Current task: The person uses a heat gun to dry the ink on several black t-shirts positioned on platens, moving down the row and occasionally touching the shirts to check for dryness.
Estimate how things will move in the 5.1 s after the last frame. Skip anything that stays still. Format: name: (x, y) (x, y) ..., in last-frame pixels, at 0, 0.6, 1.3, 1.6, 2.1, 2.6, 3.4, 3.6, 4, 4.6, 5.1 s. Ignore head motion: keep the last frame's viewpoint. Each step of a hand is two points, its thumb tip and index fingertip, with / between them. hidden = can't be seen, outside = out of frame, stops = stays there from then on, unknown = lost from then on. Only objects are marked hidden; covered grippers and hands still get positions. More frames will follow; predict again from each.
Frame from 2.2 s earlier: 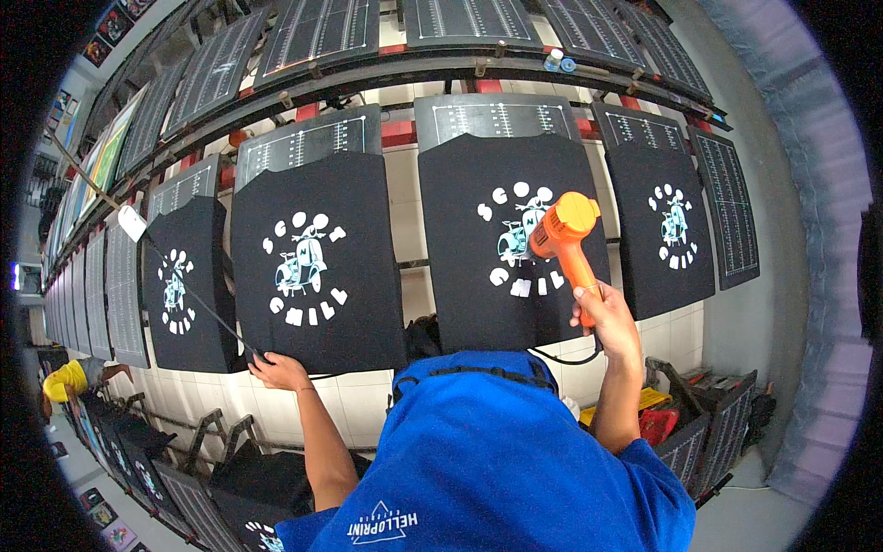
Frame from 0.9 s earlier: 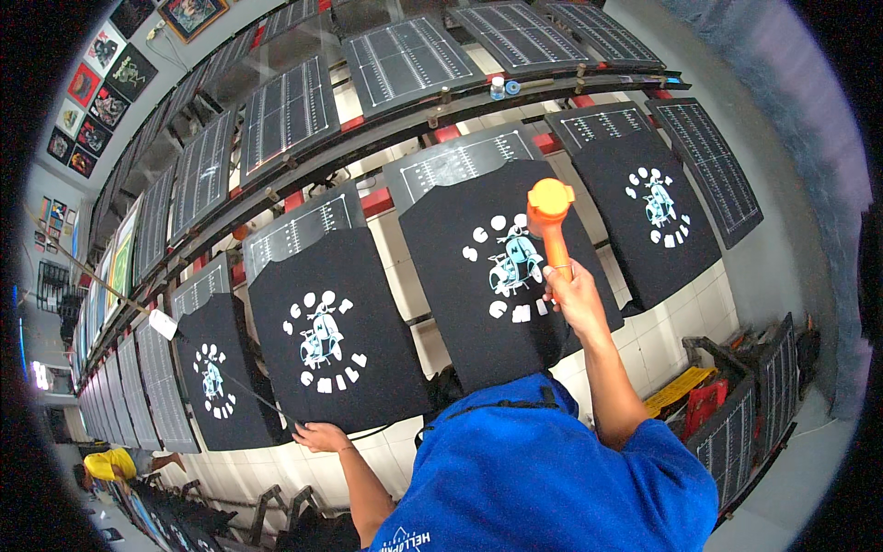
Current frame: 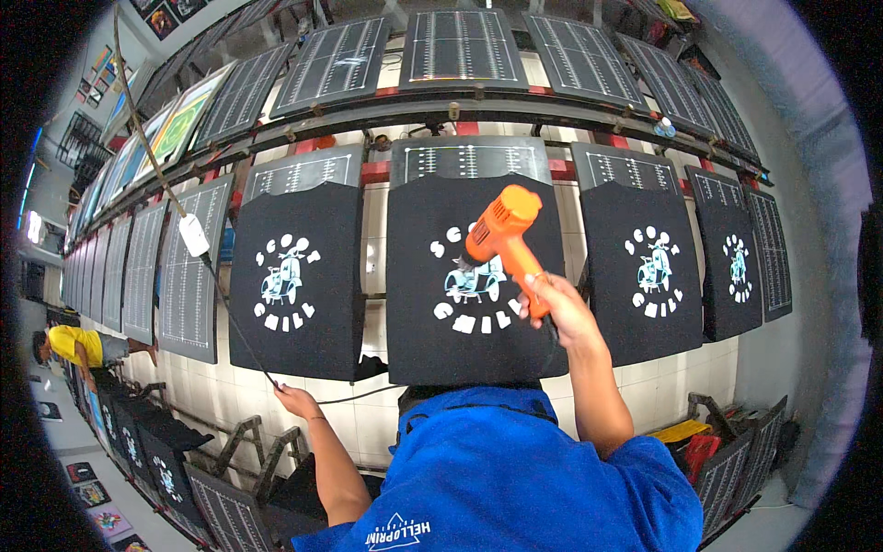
orange heat gun: (505, 232) (503, 216) (489, 217) (494, 217) (502, 228) (504, 239) (496, 259) (498, 261) (509, 248) (494, 227) (482, 237)
black power cord with white plug: (272, 382) (253, 365) stops
left hand: (281, 384)/(278, 381) (259, 368)/(249, 369) stops
right hand: (530, 275)/(524, 285) (507, 261)/(509, 270) (498, 265)/(501, 274) (500, 263)/(503, 272) (511, 274)/(514, 283) (513, 288)/(517, 297) (509, 313)/(513, 319) (513, 317)/(515, 321) (518, 302)/(520, 309) (499, 279)/(502, 284) (495, 289)/(499, 294)

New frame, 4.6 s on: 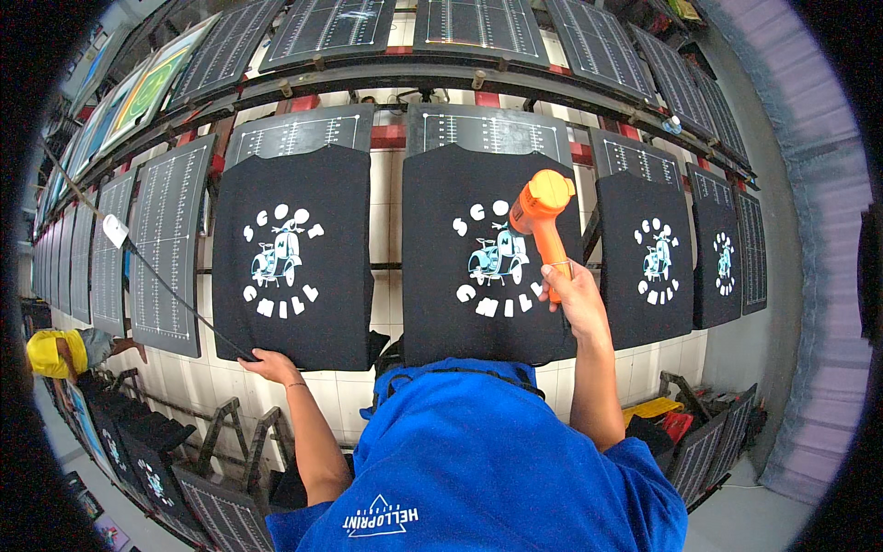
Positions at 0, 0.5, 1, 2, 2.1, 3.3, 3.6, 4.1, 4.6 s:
orange heat gun: (542, 213) (530, 222) (544, 237) (527, 253) (521, 251) (499, 232) (493, 236) (493, 248) (512, 248)
right hand: (547, 266)/(545, 271) (544, 278)/(542, 281) (553, 293)/(552, 300) (543, 314)/(542, 314) (537, 312)/(535, 311) (518, 291)/(517, 295) (517, 295)/(516, 298) (515, 310)/(514, 307) (529, 311)/(529, 308)

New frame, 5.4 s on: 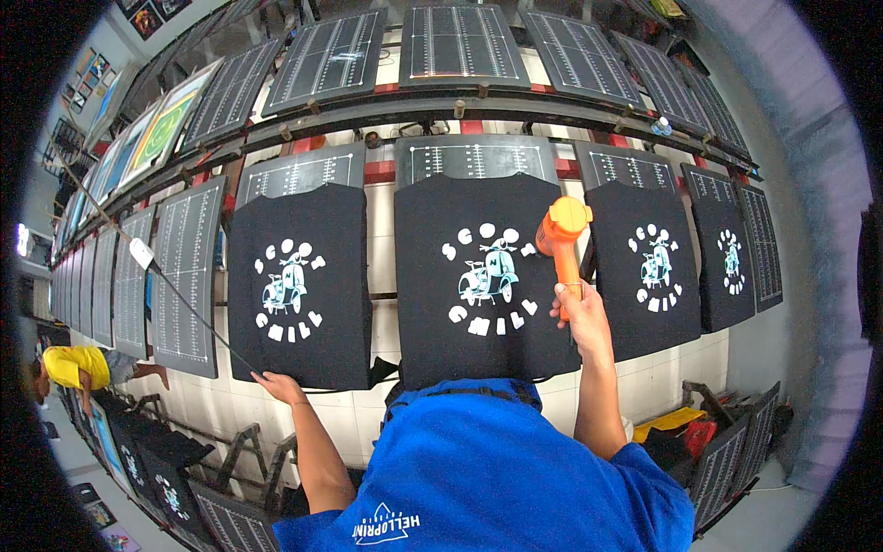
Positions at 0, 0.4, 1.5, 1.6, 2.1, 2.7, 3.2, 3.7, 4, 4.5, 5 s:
orange heat gun: (563, 236) (560, 231) (264, 239) (264, 230) (260, 241) (256, 244) (268, 246) (253, 252) (252, 261) (258, 259) (263, 257)
black power cord with white plug: (252, 370) (254, 396) (193, 375) (195, 379) (172, 355) stops
left hand: (264, 374)/(252, 372) (262, 398)/(259, 396) (196, 376)/(201, 377) (200, 377)/(201, 377) (185, 357)/(168, 360) (246, 316)/(232, 302) stops
right hand: (561, 285)/(559, 290) (561, 278)/(558, 286) (268, 287)/(278, 291) (266, 274)/(279, 280) (265, 282)/(278, 285) (261, 286)/(273, 289) (272, 291)/(283, 294) (260, 294)/(271, 297) (258, 306)/(270, 308) (263, 303)/(276, 304) (268, 301)/(280, 305)

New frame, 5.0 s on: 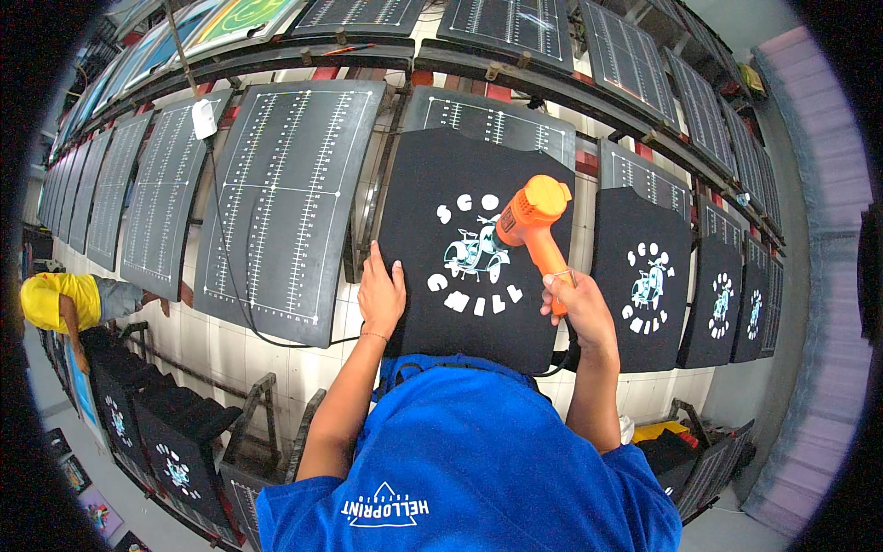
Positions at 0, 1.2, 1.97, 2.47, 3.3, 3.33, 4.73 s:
orange heat gun: (534, 221) (538, 246) (505, 254) (498, 242) (485, 225) (481, 225) (471, 241)
left hand: (397, 264)/(374, 243) (390, 264)/(394, 265) (392, 263)/(397, 267) stops
right hand: (542, 277)/(541, 282) (534, 305)/(532, 304) (504, 320)/(505, 321) (502, 306)/(504, 308) (486, 285)/(487, 290) (484, 286)/(485, 290) (474, 308)/(477, 303)

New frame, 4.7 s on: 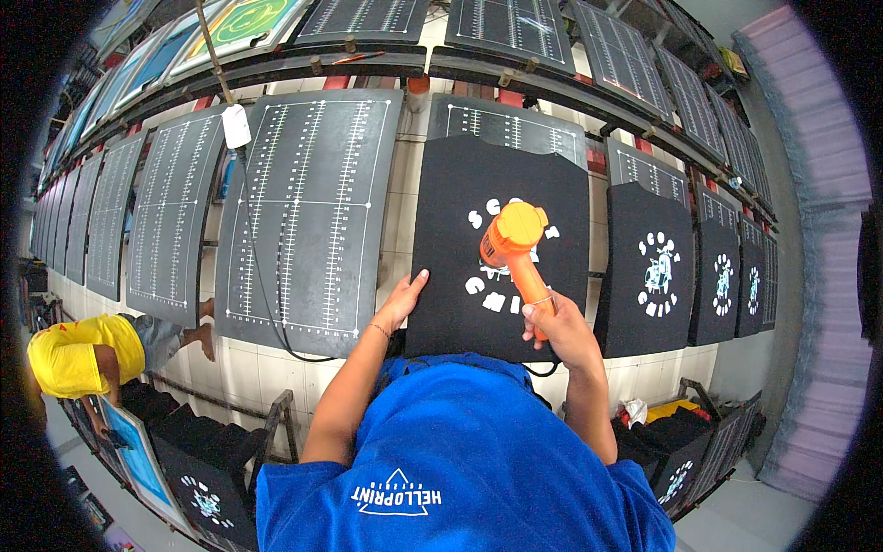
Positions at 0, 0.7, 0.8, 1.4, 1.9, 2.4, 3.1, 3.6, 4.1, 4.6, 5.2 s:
orange heat gun: (515, 244) (547, 254) (554, 255) (602, 225) (586, 201) (561, 190) (529, 199) (521, 194) (508, 200) stops
left hand: (424, 271)/(431, 276) (424, 270)/(427, 275) (424, 270)/(426, 275) (411, 276)/(402, 275) (397, 326)/(393, 329) (395, 348)/(403, 350) (354, 388)/(356, 393) (338, 370)/(341, 373) (340, 390)/(343, 393) (355, 404)/(358, 406) (277, 356)/(276, 349)
right hand: (525, 307)/(522, 301) (554, 313)/(552, 314) (563, 313)/(560, 316) (604, 270)/(596, 275) (590, 250)/(582, 251) (567, 240)/(560, 240) (534, 250)/(529, 254) (527, 244)/(524, 248) (523, 255)/(519, 255) (532, 263)/(527, 265) (529, 255)/(524, 258)

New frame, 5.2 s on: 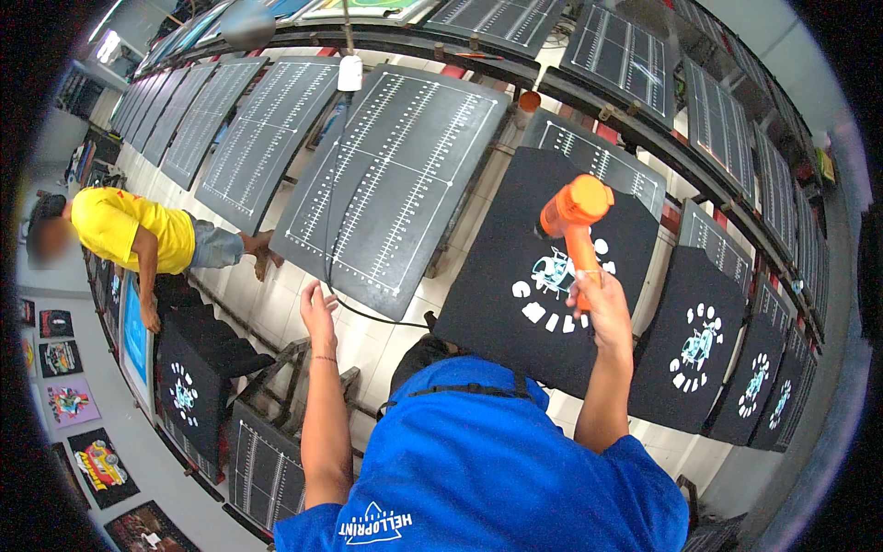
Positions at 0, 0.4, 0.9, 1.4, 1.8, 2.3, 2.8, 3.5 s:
orange heat gun: (577, 218) (554, 252) (323, 211) (94, 123) hidden hidden (76, 123) (82, 122)
black power cord with white plug: (331, 291) (349, 316) (255, 297) (183, 283) (138, 219) (97, 198) (96, 182) (97, 178)
left hand: (316, 286)/(317, 281) (345, 258)/(338, 250) (281, 294)/(285, 292) (201, 299)/(204, 299) (158, 259)/(163, 261) (115, 215)/(118, 211) (110, 187)/(112, 191) (106, 201)/(108, 201)
right hand: (580, 269)/(574, 274) (552, 327)/(544, 289) (329, 294)/(323, 244) (107, 175)/(113, 129) unknown

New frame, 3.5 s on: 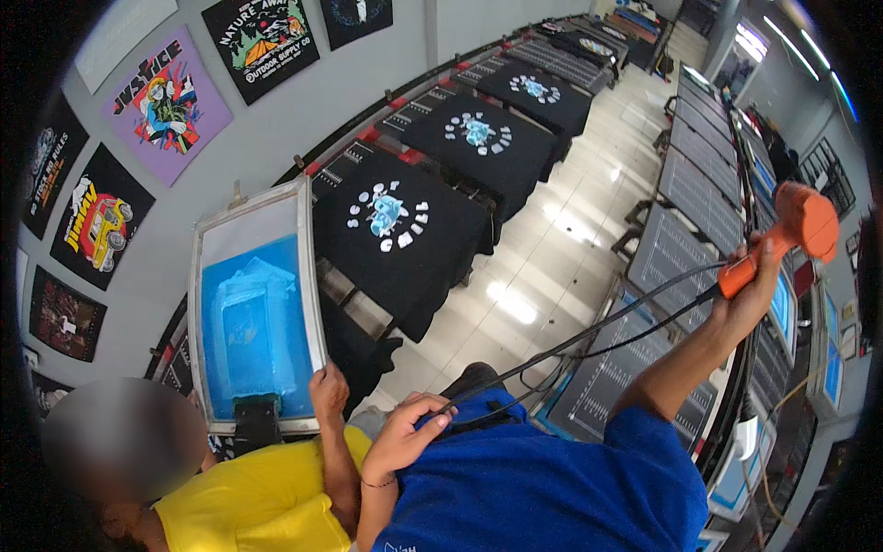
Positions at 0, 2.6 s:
orange heat gun: (789, 235) (553, 54)
right hand: (772, 243)/(765, 233) (566, 59)/(560, 63)

